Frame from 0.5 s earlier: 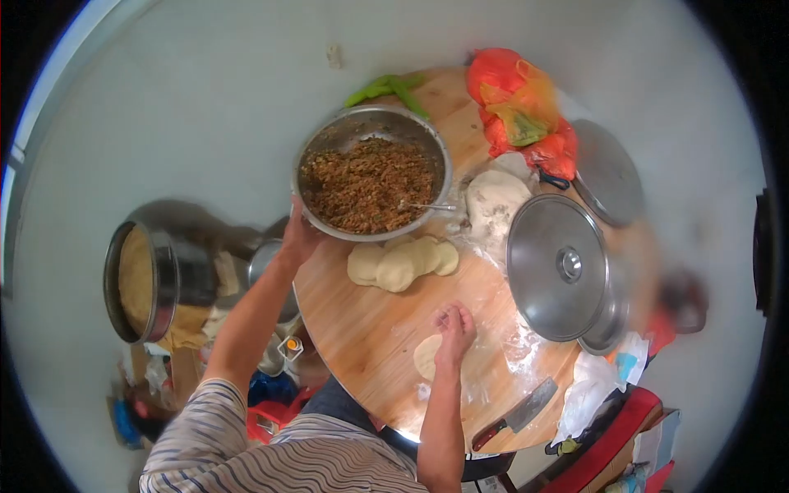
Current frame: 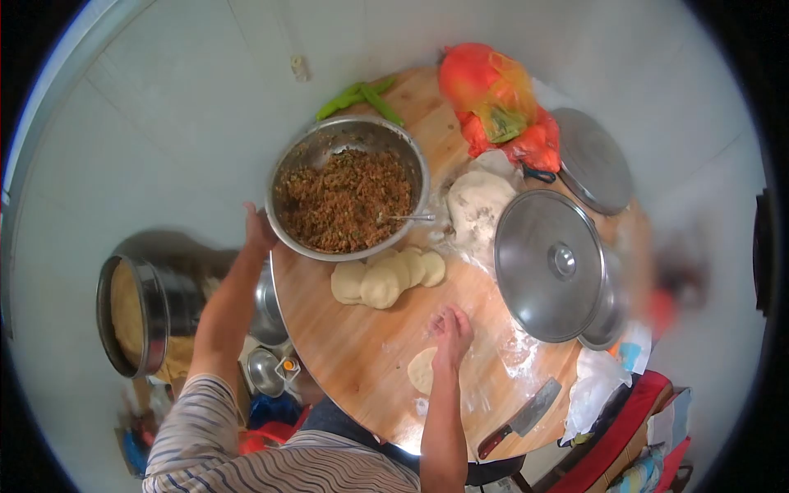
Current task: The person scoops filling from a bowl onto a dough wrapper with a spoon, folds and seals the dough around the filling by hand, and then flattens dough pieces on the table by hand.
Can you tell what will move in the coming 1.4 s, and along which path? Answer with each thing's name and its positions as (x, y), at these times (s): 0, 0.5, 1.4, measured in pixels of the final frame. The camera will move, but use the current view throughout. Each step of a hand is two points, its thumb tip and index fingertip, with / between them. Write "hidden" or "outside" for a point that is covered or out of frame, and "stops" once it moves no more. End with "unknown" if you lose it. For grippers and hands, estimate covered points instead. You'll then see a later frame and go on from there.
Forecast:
left hand: (243, 198)/(279, 198) (259, 170)/(285, 173) (191, 192)/(215, 184)
right hand: (448, 309)/(447, 304) (440, 302)/(439, 299) (374, 300)/(373, 291)

